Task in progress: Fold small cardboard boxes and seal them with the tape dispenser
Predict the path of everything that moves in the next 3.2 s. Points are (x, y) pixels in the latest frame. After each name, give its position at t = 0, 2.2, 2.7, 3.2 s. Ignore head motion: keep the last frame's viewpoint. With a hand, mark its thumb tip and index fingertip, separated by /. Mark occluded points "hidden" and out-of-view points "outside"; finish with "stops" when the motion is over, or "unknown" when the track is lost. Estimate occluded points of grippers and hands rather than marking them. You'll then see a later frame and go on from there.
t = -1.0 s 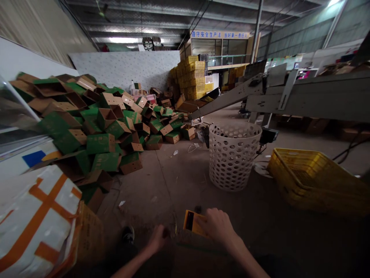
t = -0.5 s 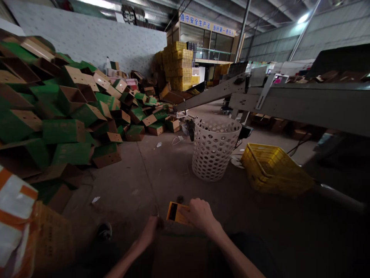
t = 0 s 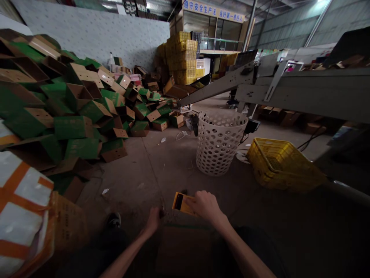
orange tape dispenser: (184, 203) (192, 200) stops
left hand: (161, 218)/(164, 216) (192, 250)/(195, 229) (161, 238)/(159, 241) (161, 234)/(164, 236)
right hand: (187, 198)/(196, 201) (194, 194)/(203, 197) (193, 196)/(203, 198) (191, 193)/(201, 197)

